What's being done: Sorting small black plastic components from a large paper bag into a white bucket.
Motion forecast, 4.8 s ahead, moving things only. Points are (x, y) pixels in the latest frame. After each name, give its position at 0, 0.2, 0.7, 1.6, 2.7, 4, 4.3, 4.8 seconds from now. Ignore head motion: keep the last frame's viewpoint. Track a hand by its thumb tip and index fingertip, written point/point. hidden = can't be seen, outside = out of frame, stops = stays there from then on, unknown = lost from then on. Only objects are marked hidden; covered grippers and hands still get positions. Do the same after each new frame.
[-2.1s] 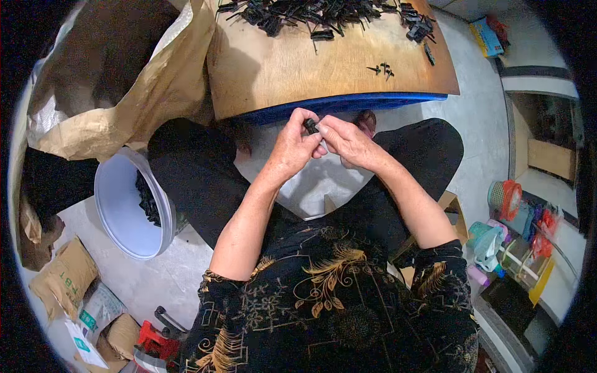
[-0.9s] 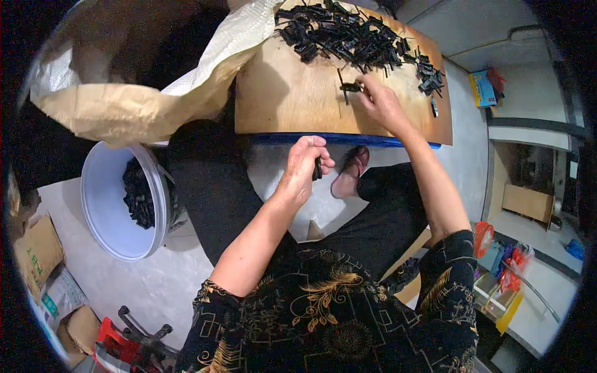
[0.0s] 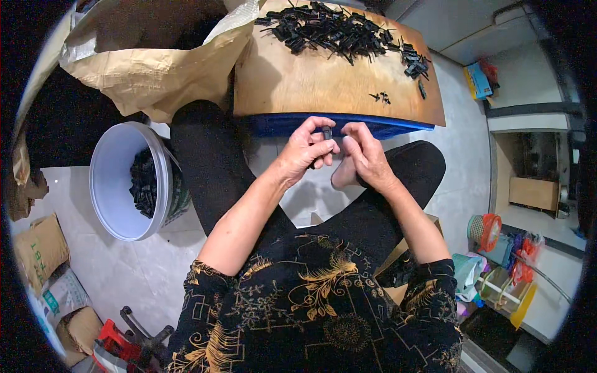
small black plastic component: (312, 164) hidden hidden (306, 144) hidden (316, 153) (315, 154) (307, 157)
small black plastic component: (326, 133) (323, 134) (323, 135) (316, 116) (331, 128) (317, 113) (316, 131) (310, 139)
small black plastic component: hidden hidden hidden hidden hidden hidden (351, 56) (326, 85)
left hand: (335, 144)/(335, 126) (333, 146)/(329, 130) (330, 147)/(325, 134) (314, 115)/(314, 107) (329, 139)/(332, 123) (319, 124)/(318, 113) (321, 118)/(322, 121) (313, 109)/(315, 111)
right hand: (349, 138)/(347, 129) (340, 136)/(336, 140) (331, 142)/(331, 147) (341, 125)/(336, 126) (338, 133)/(328, 127) (349, 70)/(355, 64) (346, 59)/(352, 59) (342, 100)/(346, 102)

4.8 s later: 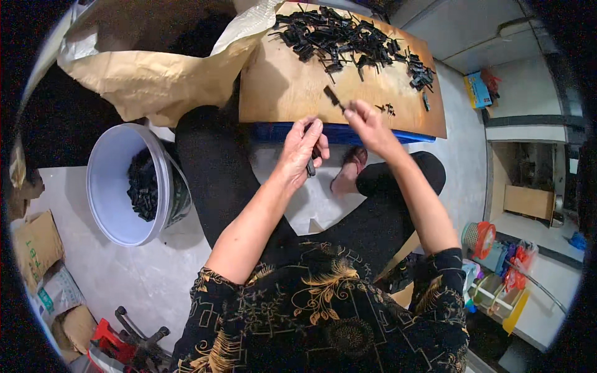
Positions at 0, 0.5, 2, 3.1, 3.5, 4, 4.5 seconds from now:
small black plastic component: (311, 168) (310, 178) hidden (313, 183) (313, 184) (316, 183) hidden
small black plastic component: (332, 96) (321, 140) (319, 143) (338, 153) (334, 139) (332, 135) (325, 142)
left hand: (319, 121)/(320, 121) (336, 143)/(329, 132) (323, 150)/(320, 135) (339, 150)/(344, 140) (333, 148)/(335, 133) (330, 147)/(331, 130) (327, 145)/(330, 129)
right hand: (347, 112)/(350, 113) (340, 160)/(339, 153) (327, 145)/(327, 148) (345, 145)/(338, 145) (345, 137)/(336, 144) (338, 139)/(327, 138) (333, 139)/(323, 137)

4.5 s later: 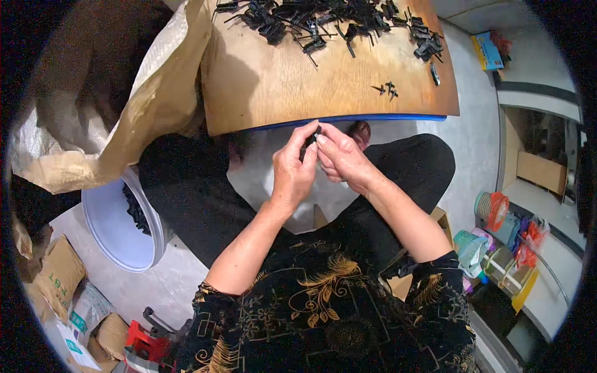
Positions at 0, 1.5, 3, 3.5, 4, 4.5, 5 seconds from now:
small black plastic component: (351, 33) (327, 51) (318, 139) (324, 153) (316, 159) (292, 141) (323, 162)
small thin metal blade: hidden hidden hidden hidden hidden (323, 142) (340, 139)
left hand: (314, 144)/(315, 124) (148, 197)/(131, 183) (330, 149)/(322, 127) (333, 160)/(328, 142) (322, 164)/(317, 150) (302, 143)/(295, 131) (319, 159)/(326, 137)
right hand: (319, 137)/(308, 133) (334, 71)/(344, 74) (344, 142)/(334, 145) (338, 156)/(336, 161) (325, 161)/(327, 163) (323, 148)/(321, 144) (333, 149)/(330, 149)

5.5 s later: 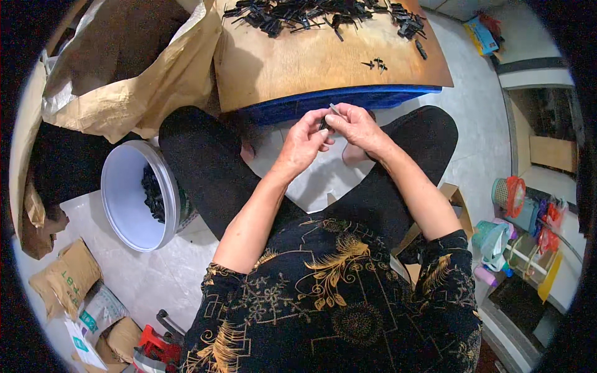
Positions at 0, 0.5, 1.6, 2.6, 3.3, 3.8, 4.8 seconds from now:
small black plastic component: (325, 124) (317, 113) (305, 115) (308, 165) hidden hidden (300, 138)
small black plastic component: (336, 21) (336, 21) (338, 20) (323, 130) (312, 118) (309, 123) (306, 109)
left hand: (327, 130)/(330, 112) (319, 121)/(319, 105) (313, 113)/(312, 107) (328, 133)/(338, 108) (327, 126)/(320, 113) (319, 128)/(309, 111) (304, 109)/(303, 95)
right hand: (327, 115)/(324, 117) (324, 117)/(315, 117) (340, 23)/(348, 12) (341, 118)/(333, 129) (326, 120)/(326, 130) (319, 125)/(323, 128) (325, 111)/(324, 115)

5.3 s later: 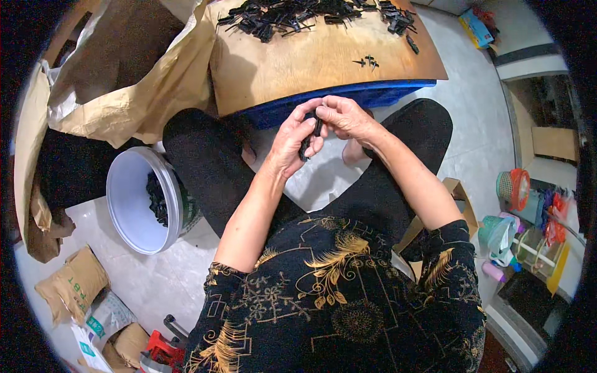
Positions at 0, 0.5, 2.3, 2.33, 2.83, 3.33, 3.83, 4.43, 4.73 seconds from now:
small black plastic component: (304, 149) hidden (136, 188) (139, 195) hidden hidden hidden hidden hidden
small black plastic component: (314, 121) (314, 120) (123, 173) (125, 178) hidden hidden hidden hidden hidden
small black plastic component: hidden hidden (314, 18) (311, 18) (309, 32) (291, 100) (297, 118) (303, 126) (300, 123)
left hand: (315, 119)/(320, 103) (318, 124)/(319, 108) (129, 182)/(123, 172) (128, 186)/(122, 177) (138, 177)/(121, 172) (298, 107)/(292, 89) (311, 123)/(302, 110) (315, 133)/(305, 121) (308, 130)/(298, 118)
right hand: (316, 110)/(313, 112) (316, 110)/(315, 115) (315, 30)/(317, 22) (314, 30)/(317, 22) (319, 37)/(326, 36) (317, 117)/(309, 107) (319, 113)/(317, 115) (310, 124)/(314, 131) (306, 123)/(311, 127)

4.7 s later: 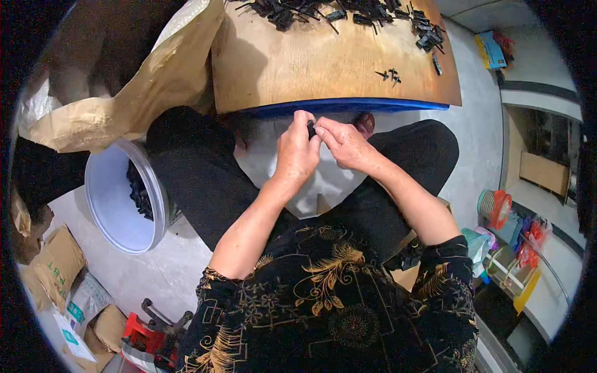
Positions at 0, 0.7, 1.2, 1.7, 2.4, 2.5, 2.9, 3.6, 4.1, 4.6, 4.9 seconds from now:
small black plastic component: (311, 129) (310, 120) (331, 130) (321, 118) (319, 120) (319, 121) (317, 113) (322, 113) (309, 152) (305, 156) (305, 136)
small black plastic component: (363, 20) (363, 20) (363, 20) (363, 20) (363, 20) (363, 20) (363, 20) (352, 31) (325, 114) (322, 121) (322, 120)
left hand: (317, 136)/(309, 122) (314, 120)/(313, 102) (336, 142)/(340, 119) (321, 126)/(322, 107) (321, 127)/(323, 107) (320, 130)/(323, 111) (318, 123)/(316, 104) (323, 114)/(327, 105) (320, 120)/(325, 107) (323, 125)/(319, 112) (329, 130)/(321, 109)
right hand: (318, 130)/(321, 134) (334, 119)/(330, 120) (338, 129)/(332, 128) (334, 121)/(322, 116) (328, 123)/(317, 119) (326, 123)/(316, 120) (331, 116)/(325, 114) (351, 37)/(358, 39) (339, 130)/(340, 122) (332, 145)/(332, 135) (336, 125)/(328, 119)

